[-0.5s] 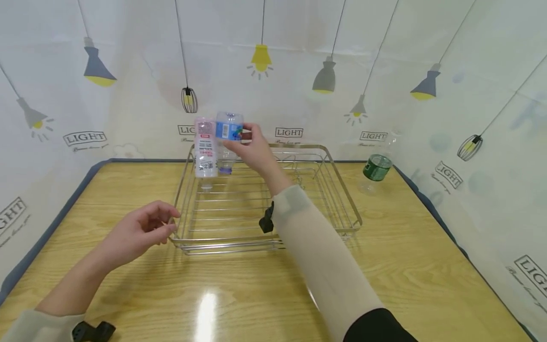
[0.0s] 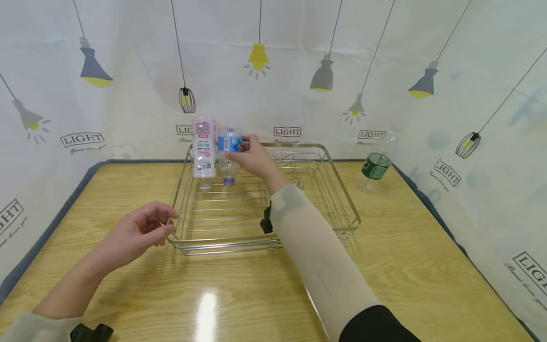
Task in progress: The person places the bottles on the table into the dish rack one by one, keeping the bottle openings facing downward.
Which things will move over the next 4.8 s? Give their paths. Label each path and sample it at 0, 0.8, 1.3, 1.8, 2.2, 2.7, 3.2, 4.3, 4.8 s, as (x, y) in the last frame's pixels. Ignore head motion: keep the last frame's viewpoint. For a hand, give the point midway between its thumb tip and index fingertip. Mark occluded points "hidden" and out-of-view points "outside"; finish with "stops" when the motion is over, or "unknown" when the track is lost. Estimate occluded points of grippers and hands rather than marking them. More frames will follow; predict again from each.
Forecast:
right hand: (236, 147) (235, 154) (236, 153) (237, 153) (239, 149) (243, 138) (247, 110) (401, 130) (396, 143)

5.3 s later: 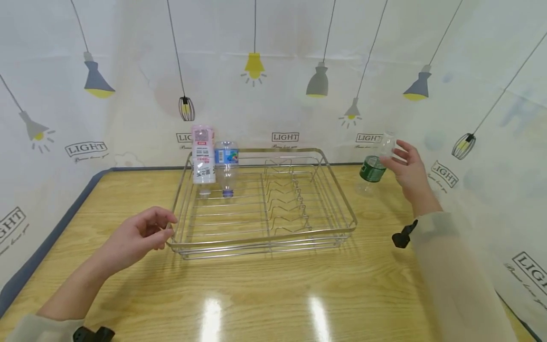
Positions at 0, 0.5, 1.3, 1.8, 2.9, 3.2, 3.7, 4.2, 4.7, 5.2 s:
clear bottle with green label: (375, 164) (375, 164) (372, 147) (350, 142) (287, 177) (280, 182) (272, 186) (265, 183) (256, 181) (256, 181)
left hand: (180, 225) (181, 225) (181, 223) (174, 212) (244, 189) (257, 176) (262, 172) (245, 175) (230, 177) (221, 174)
right hand: (383, 148) (380, 149) (377, 131) (354, 127) (288, 162) (278, 168) (268, 177) (280, 176) (290, 179) (293, 179)

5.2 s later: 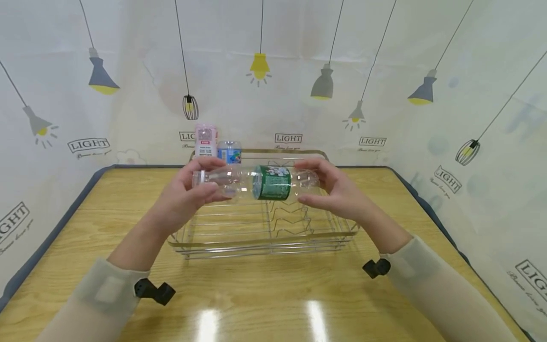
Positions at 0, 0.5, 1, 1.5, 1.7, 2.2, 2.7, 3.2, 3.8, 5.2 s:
clear bottle with green label: (260, 182) (260, 192) (258, 197) (258, 193) (258, 189) (244, 166) (249, 168) (251, 169) (252, 170) (264, 122)
left hand: (225, 174) (240, 191) (252, 201) (252, 195) (250, 192) (238, 173) (246, 175) (245, 169) (246, 170) (189, 214)
right hand: (297, 181) (295, 186) (292, 186) (291, 179) (296, 171) (287, 167) (268, 160) (261, 164) (259, 163) (271, 119)

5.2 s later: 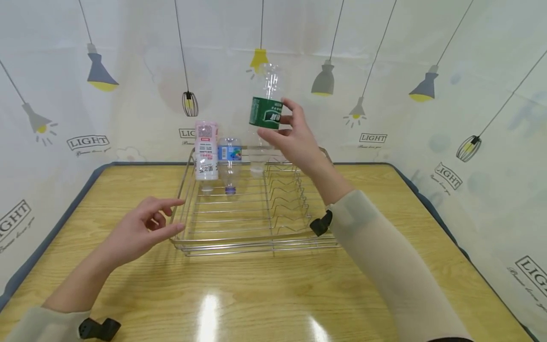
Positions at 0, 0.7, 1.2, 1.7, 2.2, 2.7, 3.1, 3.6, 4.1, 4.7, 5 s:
clear bottle with green label: (265, 119) (258, 116) (251, 117) (244, 121) (253, 130) (254, 141) (254, 143) (253, 147) stops
right hand: (271, 116) (266, 115) (259, 115) (251, 119) (259, 128) (259, 139) (259, 141) (258, 145) stops

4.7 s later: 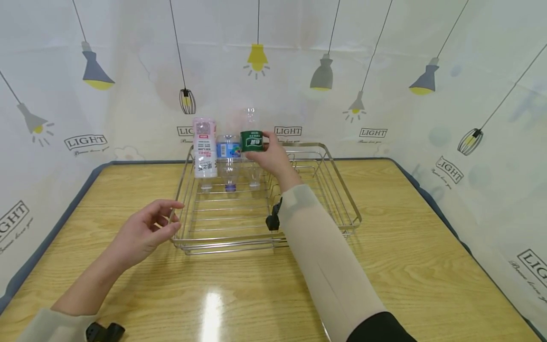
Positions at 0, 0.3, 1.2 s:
right hand: (257, 144) (258, 145) (268, 124)

